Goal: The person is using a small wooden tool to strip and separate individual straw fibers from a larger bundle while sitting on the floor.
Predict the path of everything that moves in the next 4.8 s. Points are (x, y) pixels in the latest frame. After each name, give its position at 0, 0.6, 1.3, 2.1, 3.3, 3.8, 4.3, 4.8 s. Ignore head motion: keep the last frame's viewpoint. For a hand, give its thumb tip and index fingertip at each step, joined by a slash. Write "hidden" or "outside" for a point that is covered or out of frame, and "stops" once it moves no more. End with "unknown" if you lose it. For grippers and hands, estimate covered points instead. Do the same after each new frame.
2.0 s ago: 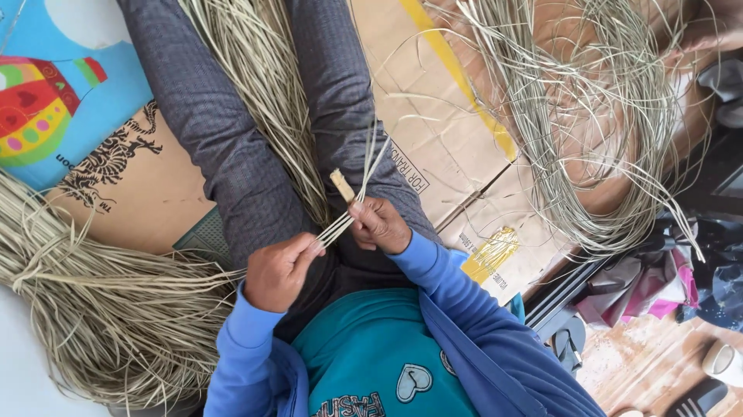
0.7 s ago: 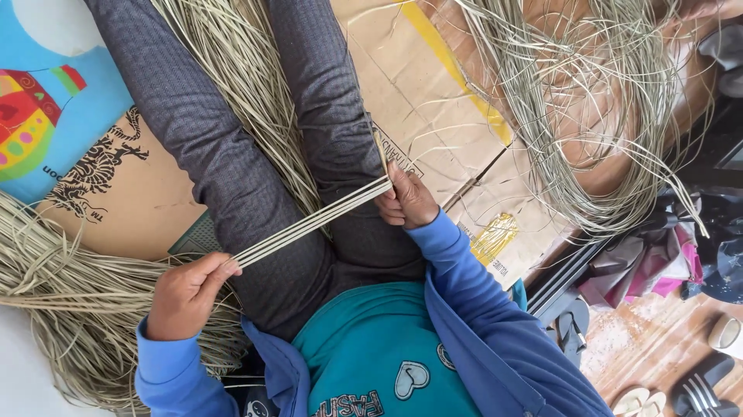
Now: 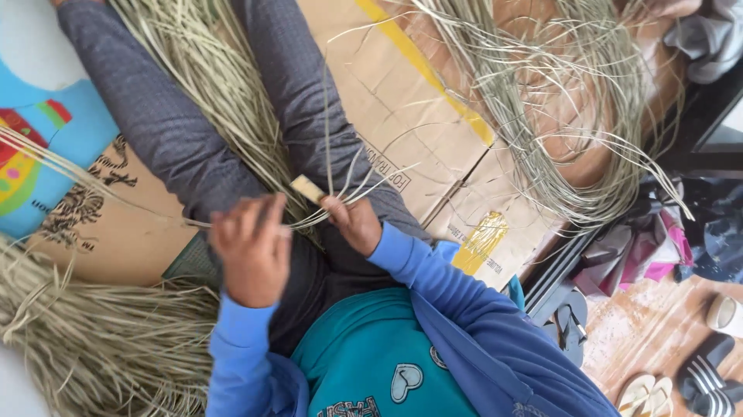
small flat wooden scraper: (319, 197) (334, 179) (365, 187) (395, 108) (388, 110) (349, 187) (325, 201) (331, 171)
small bunch of long straw strips: (284, 227) (283, 227) (284, 218) (300, 259) (308, 272) (319, 261) (322, 249) (329, 260)
left hand: (288, 233)/(281, 194) (268, 236)/(271, 231) (289, 219)/(293, 223) (301, 267)/(296, 270) (308, 279)/(303, 286) (317, 268)/(315, 269) (322, 251)/(319, 258) (327, 261)/(325, 276)
right hand: (328, 201)/(327, 215) (347, 179)/(354, 213) (356, 185)/(327, 196) (383, 112)/(396, 135) (375, 113)/(389, 138) (331, 194)/(326, 177) (307, 218)/(336, 219) (320, 183)/(352, 193)

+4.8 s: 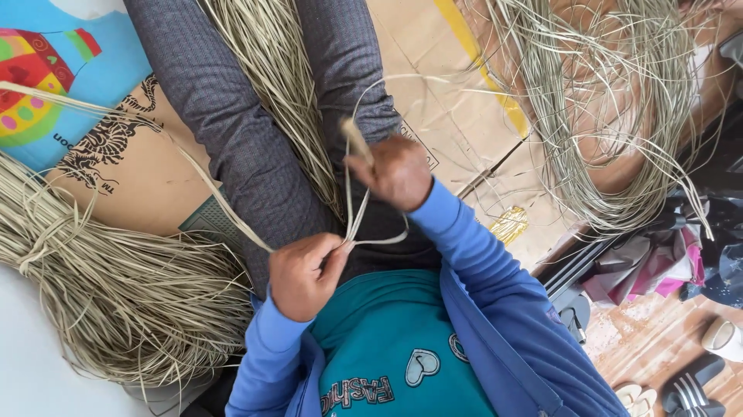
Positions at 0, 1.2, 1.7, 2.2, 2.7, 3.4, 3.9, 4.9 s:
small flat wooden scraper: (360, 147) (389, 101) (402, 124) (370, 104) (362, 192) (414, 65) (354, 203) (434, 72)
small bunch of long straw strips: (348, 240) (331, 270) (332, 269) (332, 284) (334, 267) (323, 295) (336, 250) (303, 285)
left hand: (349, 240)/(344, 256) (330, 275)/(330, 280) (330, 272)/(324, 281) (338, 286)/(327, 297) (328, 271)/(324, 277) (323, 300)/(308, 315) (341, 251)/(332, 269) (310, 292)/(303, 301)
right hand: (347, 158)/(378, 173) (376, 100)/(388, 122) (374, 142)/(368, 143) (360, 113)/(375, 127) (346, 221)/(341, 217) (404, 70)/(412, 89) (338, 207)/(340, 228) (425, 76)/(434, 98)

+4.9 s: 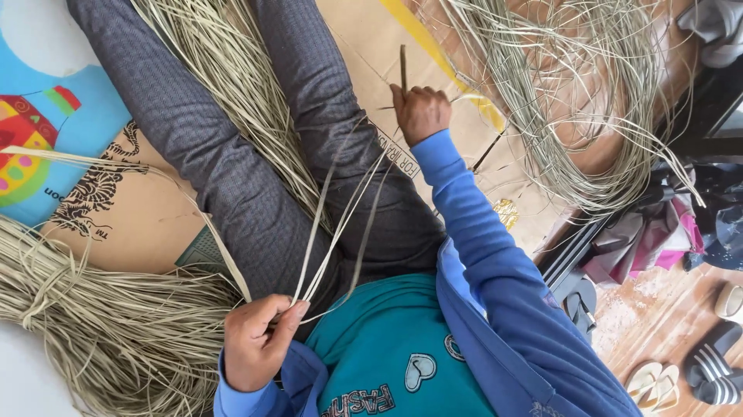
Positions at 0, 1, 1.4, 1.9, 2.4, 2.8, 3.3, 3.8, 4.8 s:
small flat wooden scraper: (404, 79) (364, 108) (407, 115) (508, 283) (334, 219) (332, 219) (360, 114) (386, 180) (430, 101)
small bunch of long straw strips: (298, 301) (304, 289) (283, 267) (294, 243) (314, 249) (319, 249) (313, 261) (296, 272) (254, 288)
left hand: (303, 307)/(298, 316) (305, 294)/(301, 303) (287, 268)/(284, 278) (289, 237)/(296, 250) (316, 254)/(311, 258) (323, 256)/(313, 255) (315, 266)/(312, 271) (298, 277)/(296, 278) (258, 294)/(262, 290)
right hand: (396, 83)/(408, 104) (359, 114)/(373, 131) (386, 109)/(388, 118) (465, 277)/(413, 257) (313, 232)/(331, 239) (311, 229)/(332, 234) (351, 121)/(369, 135) (364, 190)/(355, 199) (411, 93)/(425, 87)

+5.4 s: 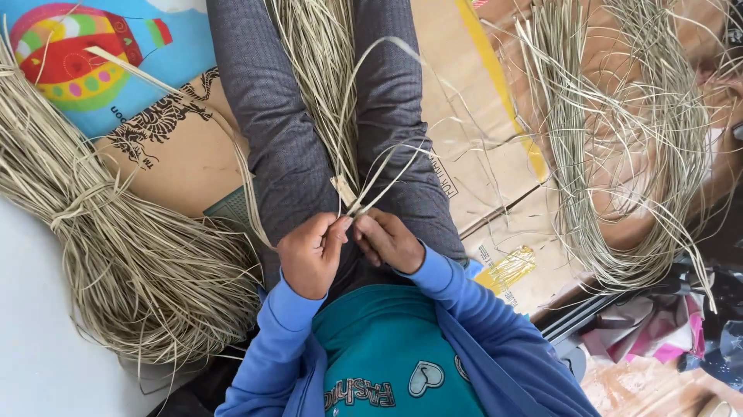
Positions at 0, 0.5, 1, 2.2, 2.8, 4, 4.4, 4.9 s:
small flat wooden scraper: (351, 203) (472, 189) (351, 208) (372, 208) (344, 196) (455, 166) (341, 203) (386, 202)
small bunch of long straw strips: (346, 217) (278, 208) (342, 219) (321, 220) (314, 219) (295, 212) (347, 221) (325, 222)
left hand: (346, 216)/(343, 232) (280, 205)/(283, 217) (340, 216)/(346, 233) (312, 223)/(312, 219) (315, 227)/(316, 218) (282, 211)/(285, 207) (352, 218)/(355, 223) (325, 213)/(325, 223)
right hand: (365, 217)/(359, 238) (483, 190)/(484, 224) (360, 215)/(359, 245) (384, 206)/(397, 241) (360, 200)/(349, 232) (467, 176)/(456, 208) (356, 210)/(349, 228) (396, 201)/(418, 232)

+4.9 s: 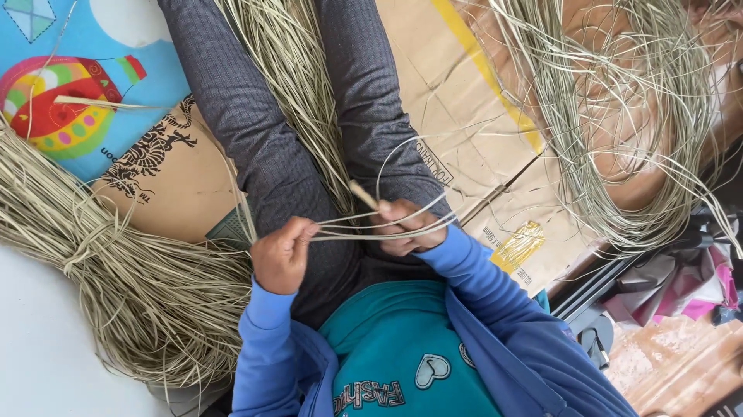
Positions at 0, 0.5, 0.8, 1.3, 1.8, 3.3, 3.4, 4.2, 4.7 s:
small flat wooden scraper: (374, 204) (345, 211) (336, 205) (373, 178) (412, 158) (526, 119) (523, 135) (401, 208) (353, 201)
small bunch of long straw strips: (316, 232) (311, 222) (334, 225) (313, 238) (241, 205) (314, 230) (318, 225) (327, 233) (333, 230)
left hand: (314, 223)/(316, 232) (305, 220)/(309, 229) (330, 224)/(328, 236) (309, 238)/(308, 246) (185, 215)/(190, 197) (312, 236)/(316, 239) (320, 229)/(322, 235) (342, 216)/(349, 226) (341, 225)/(342, 235)
right hand: (383, 201)/(410, 230) (343, 242)/(349, 235) (348, 217)/(348, 237) (378, 182)/(381, 212) (417, 161)/(409, 185) (531, 112)/(517, 125) (551, 119)/(541, 130) (393, 212)/(366, 209) (340, 204)/(341, 213)

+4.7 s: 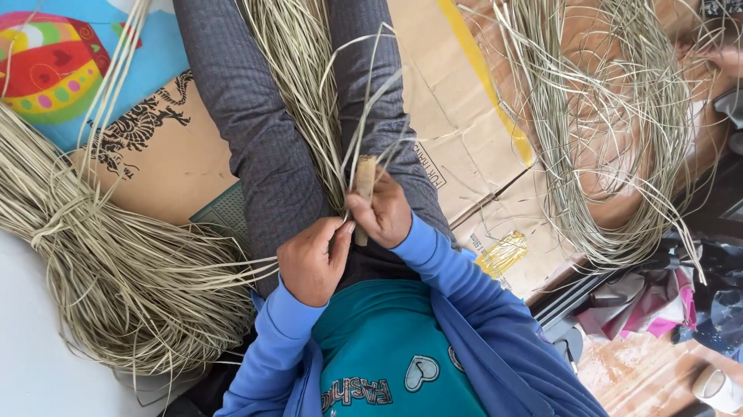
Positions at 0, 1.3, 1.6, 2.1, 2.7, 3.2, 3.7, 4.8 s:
small flat wooden scraper: (363, 197) (387, 193) (381, 213) (350, 182) (437, 101) (322, 236) (333, 154) (329, 213)
small bunch of long straw strips: (339, 225) (336, 234) (332, 226) (338, 220) (327, 275) (333, 259) (352, 271) (330, 252)
left hand: (347, 221)/(346, 230) (344, 229)/(339, 246) (334, 226)/(339, 244) (344, 221)/(341, 237) (327, 280)/(323, 287) (332, 262)/(326, 262) (350, 278)/(345, 283) (323, 257)/(318, 262)
right hand: (351, 199)/(348, 208) (365, 191)/(350, 204) (350, 215)/(336, 203) (328, 192)/(355, 206) (421, 97)/(414, 106) (319, 253)/(347, 242) (318, 173)/(321, 128) (314, 230)/(330, 211)

